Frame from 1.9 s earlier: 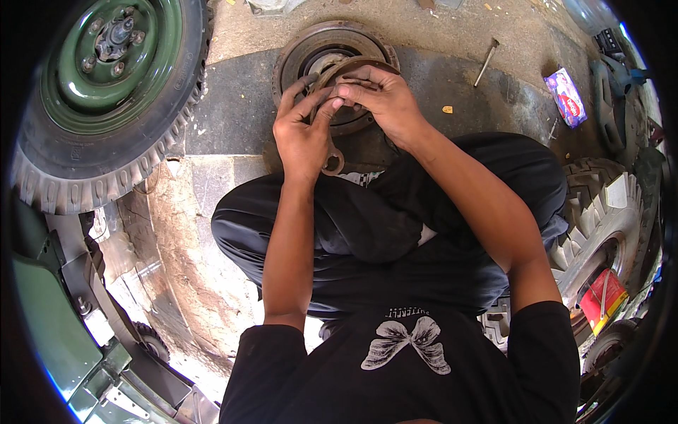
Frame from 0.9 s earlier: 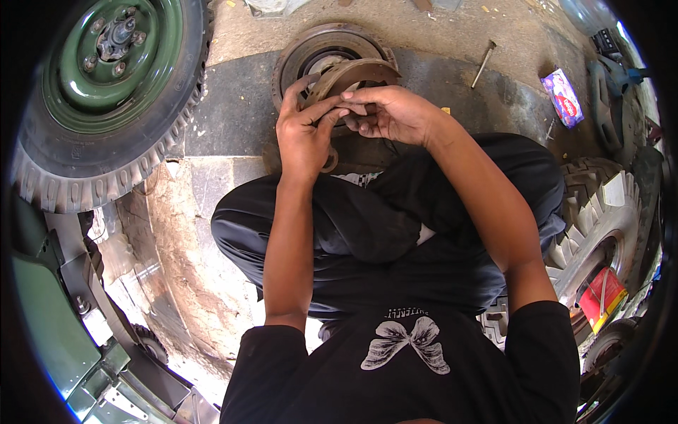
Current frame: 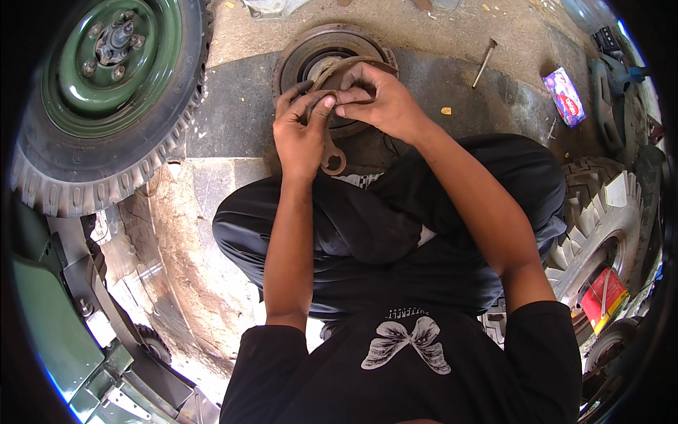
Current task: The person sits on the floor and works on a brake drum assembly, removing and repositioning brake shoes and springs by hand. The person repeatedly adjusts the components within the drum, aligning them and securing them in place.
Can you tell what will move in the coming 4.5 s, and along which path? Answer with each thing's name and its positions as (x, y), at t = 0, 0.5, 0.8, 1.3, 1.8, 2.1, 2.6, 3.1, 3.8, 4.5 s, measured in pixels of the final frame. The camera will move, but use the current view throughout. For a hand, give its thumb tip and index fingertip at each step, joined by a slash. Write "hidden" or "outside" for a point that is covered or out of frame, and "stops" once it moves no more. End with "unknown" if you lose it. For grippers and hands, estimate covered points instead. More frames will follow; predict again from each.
rusty curved brake shoe: (324, 83) (322, 98) stops
piece of reddish sandpaper: (339, 96) (358, 87) (348, 100) (338, 110) (340, 108) (338, 107) (338, 107) (336, 137) (333, 117) (339, 115)
left hand: (330, 100)/(327, 92) (303, 90)/(304, 83) (298, 92)/(308, 89) (298, 97)/(314, 92) (300, 99)/(316, 94) (300, 99)/(318, 92) (300, 98)/(315, 91) (304, 100)/(317, 94) stops
right hand: (334, 108)/(342, 91) (340, 101)/(340, 87) (339, 105)/(338, 90) (335, 115)/(329, 102) (337, 117)/(335, 104) (335, 117)/(331, 103) (335, 115)/(330, 104) (338, 139)/(331, 131) (334, 131)/(328, 122) (332, 128)/(328, 114)

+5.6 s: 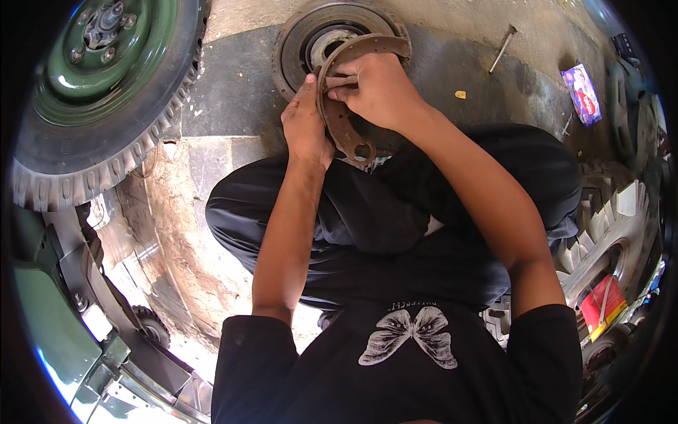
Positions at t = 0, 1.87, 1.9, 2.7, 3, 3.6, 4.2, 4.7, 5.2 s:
rusty curved brake shoe: (326, 78) (344, 89) (343, 87) (343, 85) (332, 80) (346, 93) (346, 93) (343, 91) (341, 89)
piece of reddish sandpaper: (340, 83) (393, 50) (397, 48) (402, 55) (394, 67) (381, 85) (382, 84) (388, 94) (378, 90)
left hand: (310, 78)/(330, 76) (334, 95)/(359, 94) (333, 94)/(358, 93) (325, 79)/(349, 84) (266, 59)/(314, 64) (319, 57)/(295, 47) (307, 32)/(298, 38) (302, 38)/(299, 41) (309, 36)/(298, 37)
right hand: (335, 101)/(332, 87) (380, 60)/(382, 46) (384, 58)/(385, 44) (388, 65)/(390, 51) (385, 73)/(389, 63) (374, 91)/(382, 80) (375, 92)/(379, 83) (379, 97)/(387, 91) (369, 92)/(375, 84)

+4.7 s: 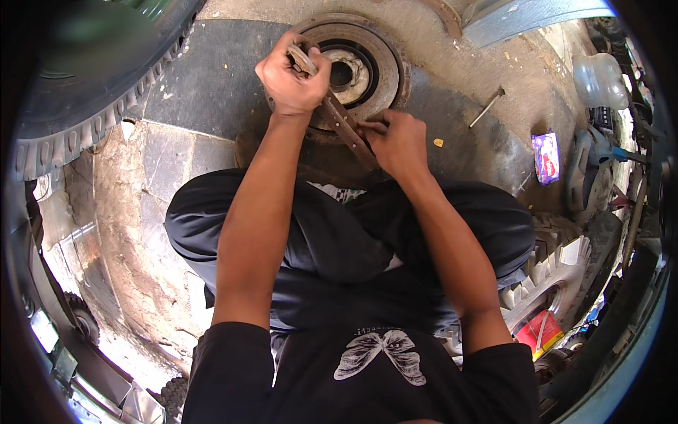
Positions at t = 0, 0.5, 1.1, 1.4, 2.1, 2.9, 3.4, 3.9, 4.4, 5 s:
rusty curved brake shoe: (337, 117) (336, 115) (334, 107) (333, 107) (334, 106) (329, 103) (320, 98) (319, 97) (353, 110) (352, 111)
piece of reddish sandpaper: (372, 126) (364, 120) (365, 116) (367, 120) (361, 116) (364, 129) (394, 91) (375, 88) (388, 83) (376, 76)
left hand: (314, 49)/(309, 51) (322, 50)/(311, 47) (273, 27)/(315, 41) (284, 26)/(315, 41) (272, 33)/(303, 47) (270, 39)/(297, 49) (236, 46)/(271, 57) (239, 42)/(274, 52) (362, 71)/(339, 51) (359, 71)/(360, 51)
right hand: (363, 128)/(371, 123) (356, 120)/(362, 114) (359, 122)/(365, 117) (361, 124)/(365, 118) (359, 124)/(367, 116) (357, 133)/(362, 125) (379, 93)/(387, 90) (383, 77)/(371, 76) (398, 77)/(384, 71) (400, 68)/(382, 65)

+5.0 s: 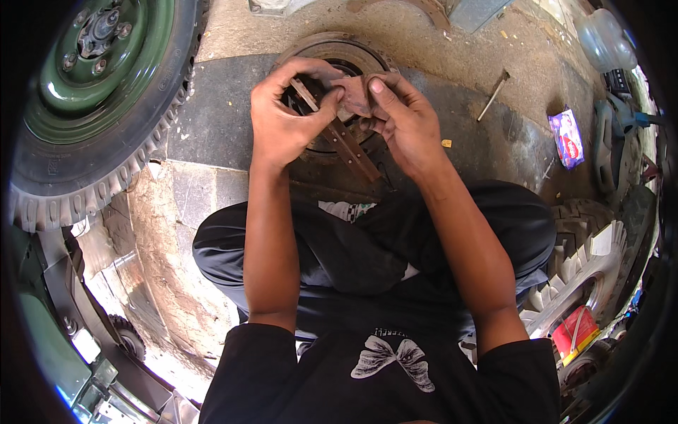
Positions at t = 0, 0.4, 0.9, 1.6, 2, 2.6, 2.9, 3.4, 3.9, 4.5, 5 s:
rusty curved brake shoe: (337, 135) (336, 135) (344, 141) (334, 151) (325, 146) (329, 122) (336, 160) (328, 163) (322, 152) (318, 149) (327, 148)
piece of reddish sandpaper: (355, 94) (358, 87) (369, 79) (394, 79) (394, 79) (374, 75) (345, 105) (373, 79) (341, 126) (347, 129) (368, 123)
left hand: (336, 94)/(331, 75) (327, 84)/(323, 67) (355, 100)/(340, 78) (319, 71)/(293, 85) (280, 72)/(280, 87) (262, 100)/(282, 114) (253, 163)/(277, 170) (267, 90)/(283, 111) (275, 80)/(287, 105) (279, 80)/(286, 106) (276, 83)/(281, 107)
right hand: (378, 81)/(362, 80) (388, 78)/(375, 71) (377, 88)/(373, 69) (393, 74)/(389, 67) (399, 73)/(394, 67) (382, 79)/(376, 67) (351, 115)/(343, 97) (389, 78)/(371, 75) (344, 137)/(350, 119) (346, 148)/(352, 124) (360, 138)/(374, 118)

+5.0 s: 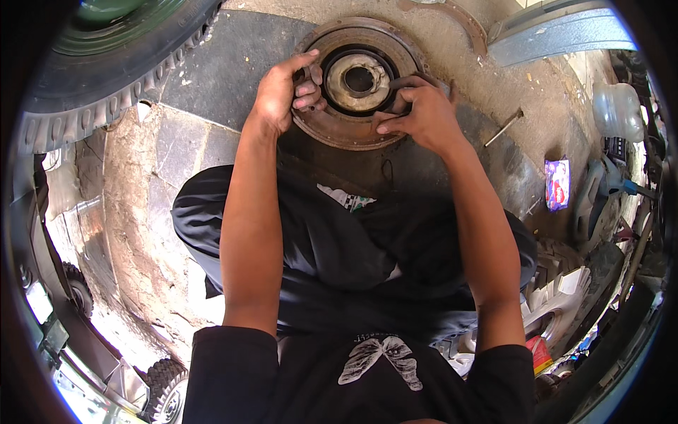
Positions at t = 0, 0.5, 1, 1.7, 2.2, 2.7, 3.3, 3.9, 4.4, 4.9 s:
piece of reddish sandpaper: (388, 120) (365, 124) (361, 120) (358, 124) (357, 124) (357, 120) (350, 117) (371, 89) (357, 72) (360, 71)
left hand: (315, 51)/(312, 77) (316, 51)/(315, 76) (311, 56)/(312, 75) (314, 56)/(315, 74) (314, 56)/(318, 75) (312, 57)/(316, 76) (311, 57)/(315, 75) (313, 54)/(324, 72) (334, 62)/(332, 63) (339, 62)/(337, 64)
right hand: (376, 132)/(394, 117) (359, 132)/(382, 115) (361, 133)/(383, 97) (360, 135)/(377, 88) (352, 135)/(370, 71) (351, 135)/(369, 83) (334, 131)/(357, 100) (357, 90)/(361, 83) (358, 66)/(352, 59) (356, 71)/(356, 56)

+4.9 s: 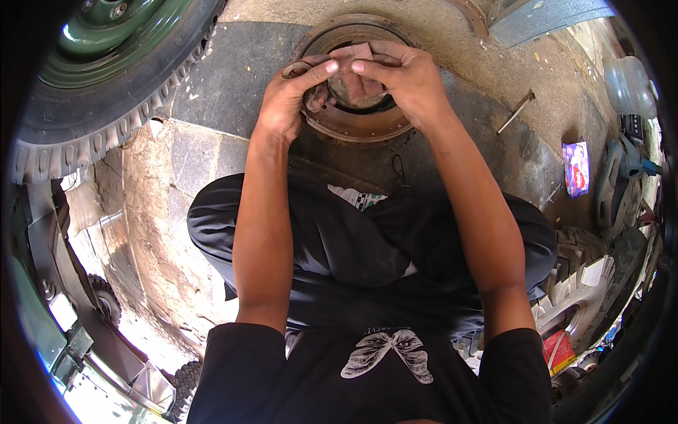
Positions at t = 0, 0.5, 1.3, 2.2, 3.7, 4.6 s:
rusty curved brake shoe: (358, 127) (360, 127) (357, 126) (342, 127) (352, 132) (349, 130)
piece of reddish sandpaper: (356, 68) (351, 71) (357, 75) (363, 109) (386, 116) (373, 108)
left hand: (333, 62)/(333, 63) (336, 66)/(332, 64) (323, 52)/(332, 65) (312, 61)/(323, 76) stops
right hand: (352, 69)/(351, 53) (356, 64)/(363, 50) (353, 76)/(355, 75) (348, 125)/(357, 112) (369, 132)/(381, 118) (360, 125)/(372, 108)

